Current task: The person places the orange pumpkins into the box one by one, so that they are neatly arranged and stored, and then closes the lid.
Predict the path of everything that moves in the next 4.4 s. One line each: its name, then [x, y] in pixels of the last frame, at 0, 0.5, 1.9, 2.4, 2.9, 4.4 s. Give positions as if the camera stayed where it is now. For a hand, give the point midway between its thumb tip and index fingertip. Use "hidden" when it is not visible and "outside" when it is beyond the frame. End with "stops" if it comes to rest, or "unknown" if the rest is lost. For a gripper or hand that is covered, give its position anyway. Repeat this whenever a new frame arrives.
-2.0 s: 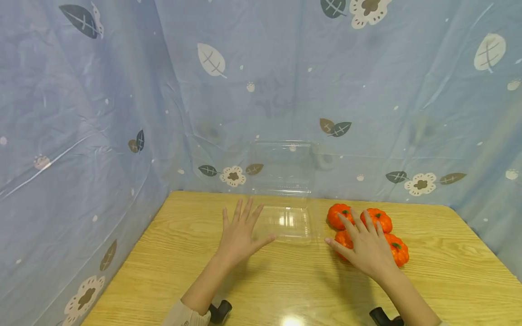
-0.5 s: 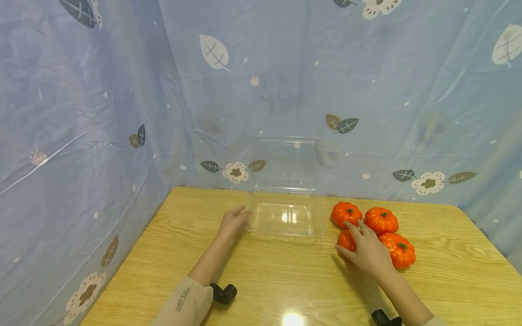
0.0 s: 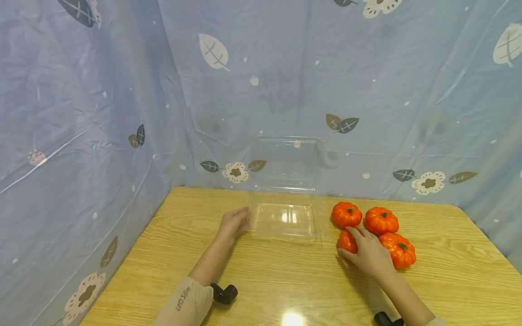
small orange pumpkin: [349, 243] [350, 243] [355, 229] [334, 212] [301, 206] [266, 210]
right hand: [344, 241] [346, 243] [347, 227] [328, 211] [295, 206] [261, 211]

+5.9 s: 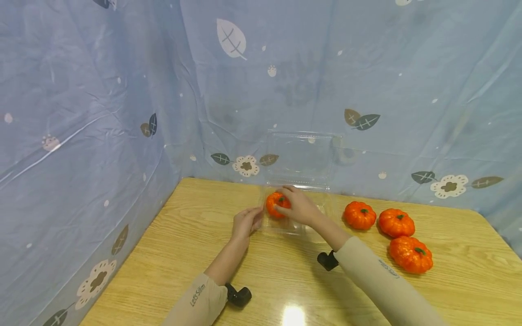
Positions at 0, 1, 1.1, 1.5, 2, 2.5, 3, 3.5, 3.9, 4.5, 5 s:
right hand: [277, 200] [305, 221] [306, 222] [319, 222] [343, 226] [367, 236] [391, 244] [400, 247] [402, 250] stops

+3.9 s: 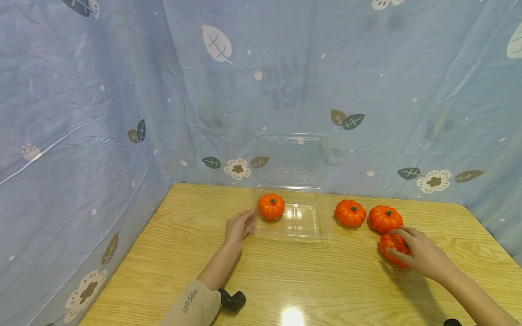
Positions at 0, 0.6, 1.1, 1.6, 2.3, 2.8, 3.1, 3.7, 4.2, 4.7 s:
small orange pumpkin: [396, 249] [395, 249] [395, 248] [395, 248] [401, 250] [396, 245] [387, 239] [362, 223] [339, 211] [322, 206]
right hand: [391, 245] [390, 246] [391, 248] [391, 247] [395, 247] [392, 240] [381, 236] [356, 221] [335, 209] [319, 205]

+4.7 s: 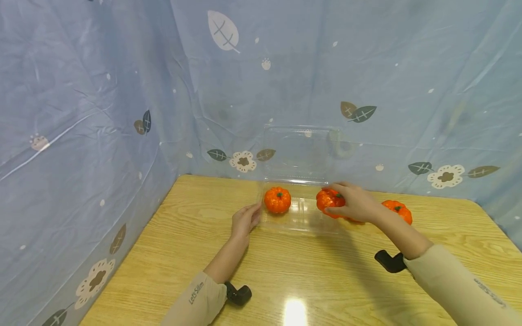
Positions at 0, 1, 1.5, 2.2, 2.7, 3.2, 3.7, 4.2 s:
small orange pumpkin: [331, 202] [308, 203] stops
right hand: [326, 200] [303, 201] [301, 200] [300, 196] [303, 194] [307, 194] [320, 196] [337, 199]

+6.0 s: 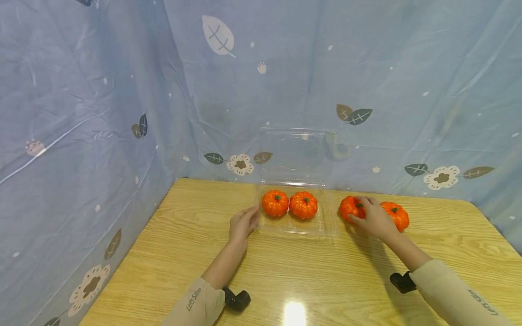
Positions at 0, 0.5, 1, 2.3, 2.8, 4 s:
small orange pumpkin: [352, 209] [352, 209] [351, 208] [353, 212] [355, 223] [349, 216]
right hand: [355, 208] [355, 208] [353, 208] [352, 209] [352, 219] [346, 212]

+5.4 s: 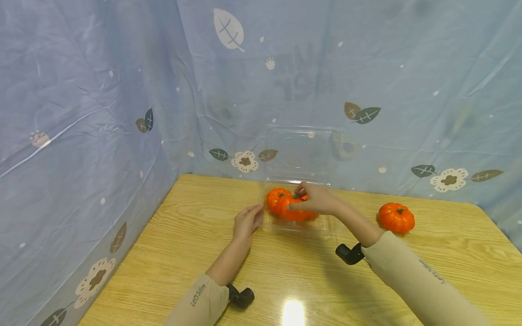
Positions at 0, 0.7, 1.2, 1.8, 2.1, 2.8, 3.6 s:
small orange pumpkin: [293, 208] [287, 212] [284, 214] stops
right hand: [293, 203] [289, 206] [285, 208] [284, 205] [287, 204] [285, 209] [288, 204]

